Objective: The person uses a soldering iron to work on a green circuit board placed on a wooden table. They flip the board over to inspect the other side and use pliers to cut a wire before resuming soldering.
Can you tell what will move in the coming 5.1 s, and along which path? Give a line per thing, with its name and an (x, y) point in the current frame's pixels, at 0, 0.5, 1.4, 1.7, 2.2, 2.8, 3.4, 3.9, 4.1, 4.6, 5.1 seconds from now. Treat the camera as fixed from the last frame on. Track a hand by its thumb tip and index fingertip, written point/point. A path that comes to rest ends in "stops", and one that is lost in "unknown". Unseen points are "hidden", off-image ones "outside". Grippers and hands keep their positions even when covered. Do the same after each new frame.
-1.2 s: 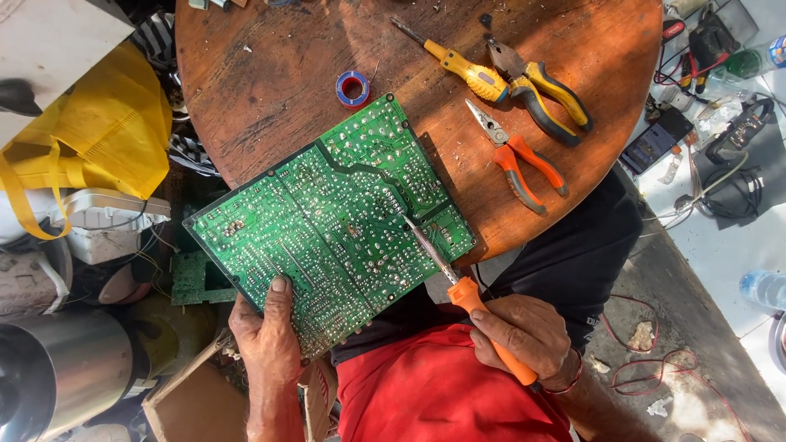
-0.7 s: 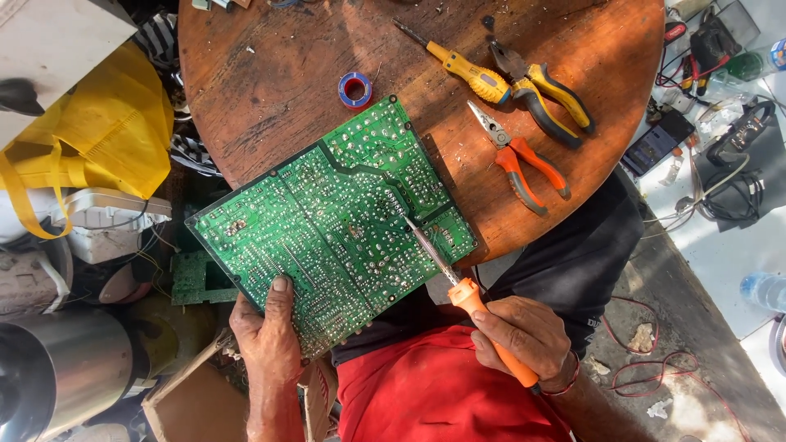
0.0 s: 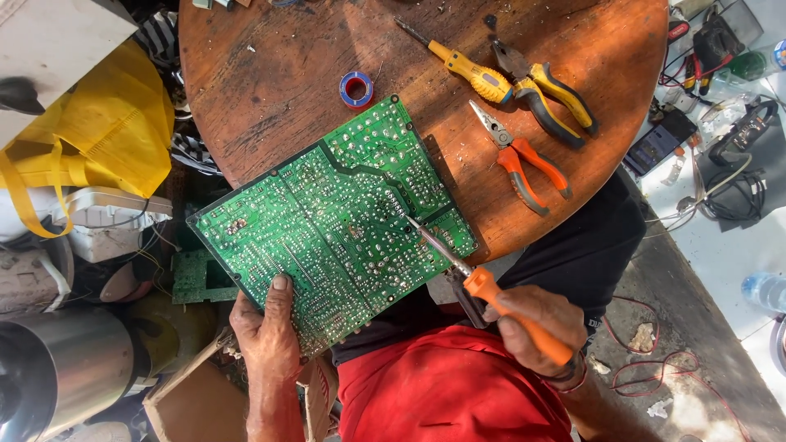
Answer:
green circuit board: (334, 226) (334, 227) (328, 218) stops
orange-handled soldering iron: (484, 287) (483, 284) (502, 250) (500, 240) (503, 245) (498, 259) (495, 259) (492, 258) (494, 257) (491, 264) (504, 276)
left hand: (278, 281)/(278, 307) (279, 278)/(268, 315) (270, 258)/(275, 273) (265, 252)/(273, 258) (270, 248)/(276, 264) (269, 257)/(274, 252) stops
right hand: (504, 319)/(500, 297) (504, 316)/(500, 295) (536, 262)/(520, 248) (537, 251)/(521, 233) (539, 260)/(524, 246) (526, 281)/(516, 263) (521, 282)/(512, 265) (523, 281)/(510, 262) (525, 281)/(513, 262) (517, 291)/(508, 271) (519, 309)/(523, 290)

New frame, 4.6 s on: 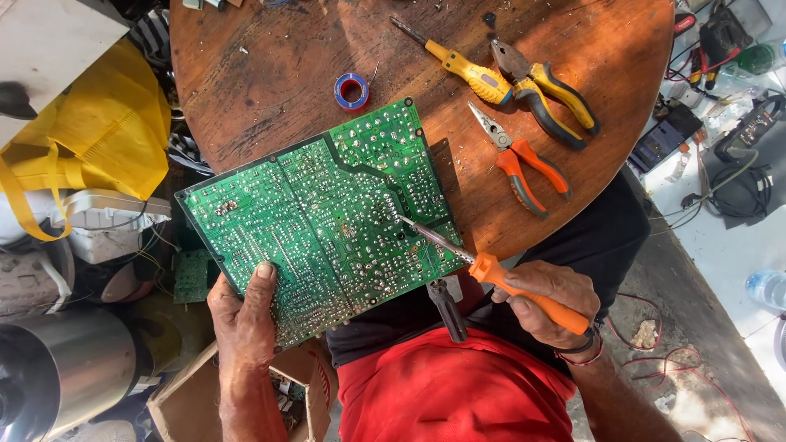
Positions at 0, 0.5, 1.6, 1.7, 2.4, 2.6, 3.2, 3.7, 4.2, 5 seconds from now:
orange-handled soldering iron: (490, 271) (503, 283) (496, 288) (496, 288) (505, 278) (497, 284) (492, 280) (504, 268) (489, 282) (491, 278)
left hand: (264, 266)/(269, 257) (263, 267)/(269, 255) (265, 268)/(266, 269) (265, 268)/(267, 267) (264, 268)/(265, 257) (264, 269)/(266, 263) (265, 269)/(269, 266) (265, 270)/(267, 279) stops
right hand: (517, 299)/(508, 279) (519, 317)/(523, 298) (510, 324)/(513, 303) (511, 323)/(512, 303) (532, 306)/(525, 286) (514, 321)/(513, 300) (507, 316)/(508, 295) (530, 302)/(522, 278) (501, 317)/(506, 297) (507, 312)/(508, 292)

